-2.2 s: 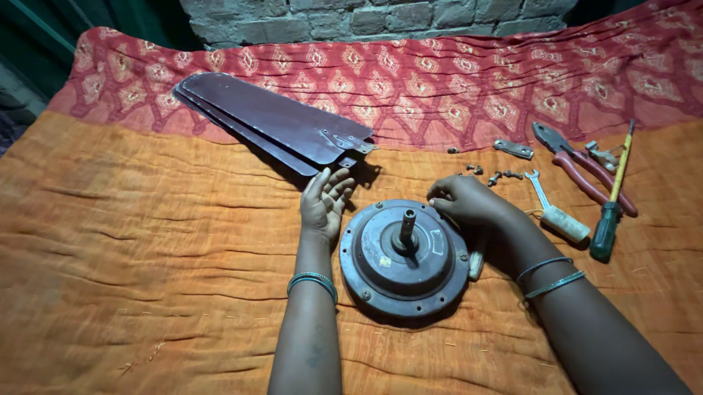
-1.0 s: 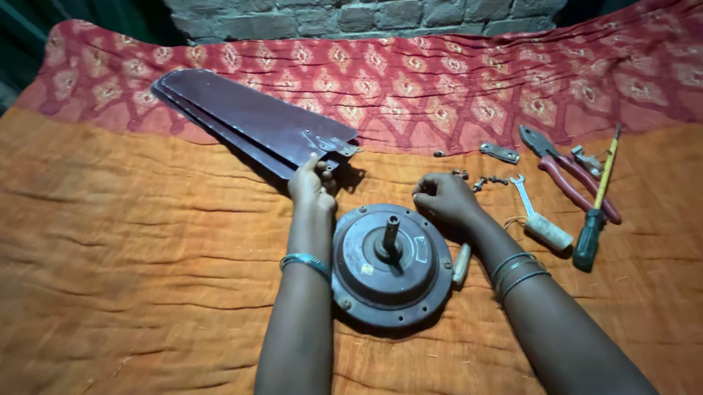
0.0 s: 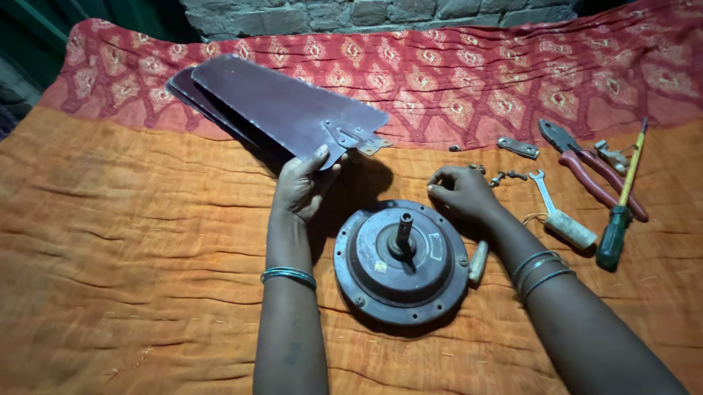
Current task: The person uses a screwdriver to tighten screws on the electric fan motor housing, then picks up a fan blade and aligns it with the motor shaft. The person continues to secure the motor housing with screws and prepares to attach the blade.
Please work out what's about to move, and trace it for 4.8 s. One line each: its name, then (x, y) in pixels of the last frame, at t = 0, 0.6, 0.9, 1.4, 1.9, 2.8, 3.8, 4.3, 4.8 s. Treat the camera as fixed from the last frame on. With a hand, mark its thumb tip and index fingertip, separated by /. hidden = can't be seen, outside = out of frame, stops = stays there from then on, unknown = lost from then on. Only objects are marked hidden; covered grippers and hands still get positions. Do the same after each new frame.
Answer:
maroon fan blade: (288, 112) (342, 67) (400, 84) (470, 71) (443, 102) (373, 77) (239, 143) stops
small whitish plastic ring clamp: (612, 156) (612, 156) (612, 156) (612, 156) (612, 156) (612, 156) (612, 156) (621, 151) (614, 111)
left hand: (323, 151)/(329, 144) (368, 168)/(376, 164) (385, 184)/(388, 184) (391, 198)/(396, 198) (389, 202)/(395, 200) (358, 135)/(354, 129) (299, 153)/(300, 160) (385, 178)/(375, 193) (382, 182)/(372, 195)
right hand: (430, 189)/(432, 190) (476, 125)/(449, 126) (457, 144)/(442, 142) (483, 147)/(474, 144) (471, 160)/(463, 164) (455, 153)/(446, 148) (673, 96)/(670, 90) (632, 155)/(643, 147) (626, 122)/(619, 122)

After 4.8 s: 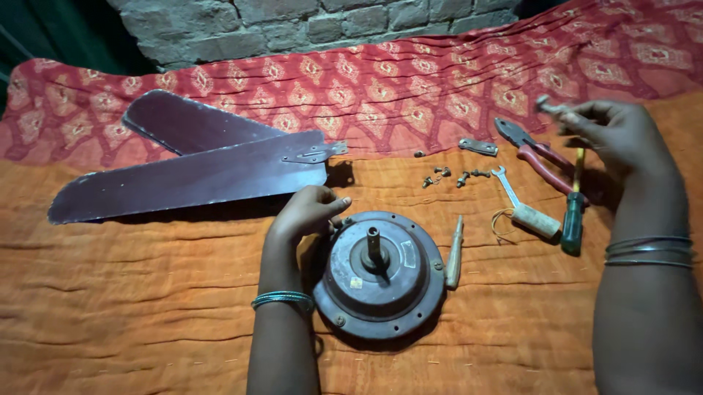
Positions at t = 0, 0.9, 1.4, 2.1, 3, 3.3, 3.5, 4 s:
small whitish plastic ring clamp: (555, 110) (414, 216) (402, 208) (375, 167) (387, 184) stops
left hand: (348, 200)/(340, 213) (367, 213)/(366, 211) (395, 224)/(396, 208) (367, 169)/(373, 170) (381, 182)/(384, 186) (379, 182)/(385, 185) (380, 183)/(386, 187) (384, 183)/(387, 192)
right hand: (566, 120)/(561, 120) (424, 198)/(412, 205) (409, 191)/(391, 188) (390, 173)/(385, 171) (400, 196)/(396, 186) (402, 193)/(395, 186) (402, 196)/(399, 186) (404, 190)/(401, 184)

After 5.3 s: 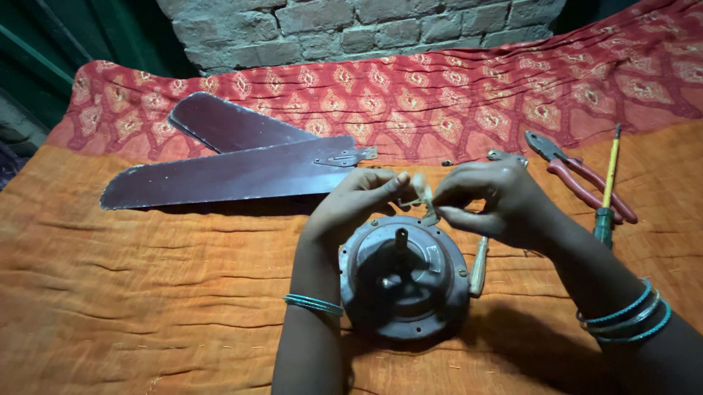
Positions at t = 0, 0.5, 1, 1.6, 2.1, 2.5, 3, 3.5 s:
small whitish plastic ring clamp: (424, 199) (415, 210) (424, 201) (433, 226) (425, 215) (410, 209) (397, 231) (400, 246)
left hand: (402, 180)/(415, 197) (401, 199)/(416, 190) (401, 194)/(418, 182) (422, 225)/(422, 217) (426, 225)/(424, 189) (417, 221)/(427, 187) (398, 232)/(397, 216) (393, 220)/(402, 219)
right hand: (444, 213)/(441, 203) (430, 232)/(424, 223) (445, 205)/(435, 198) (443, 201)/(434, 188) (429, 207)/(423, 194) (425, 198)/(424, 186) (413, 226)/(410, 216) (415, 230)/(407, 223)

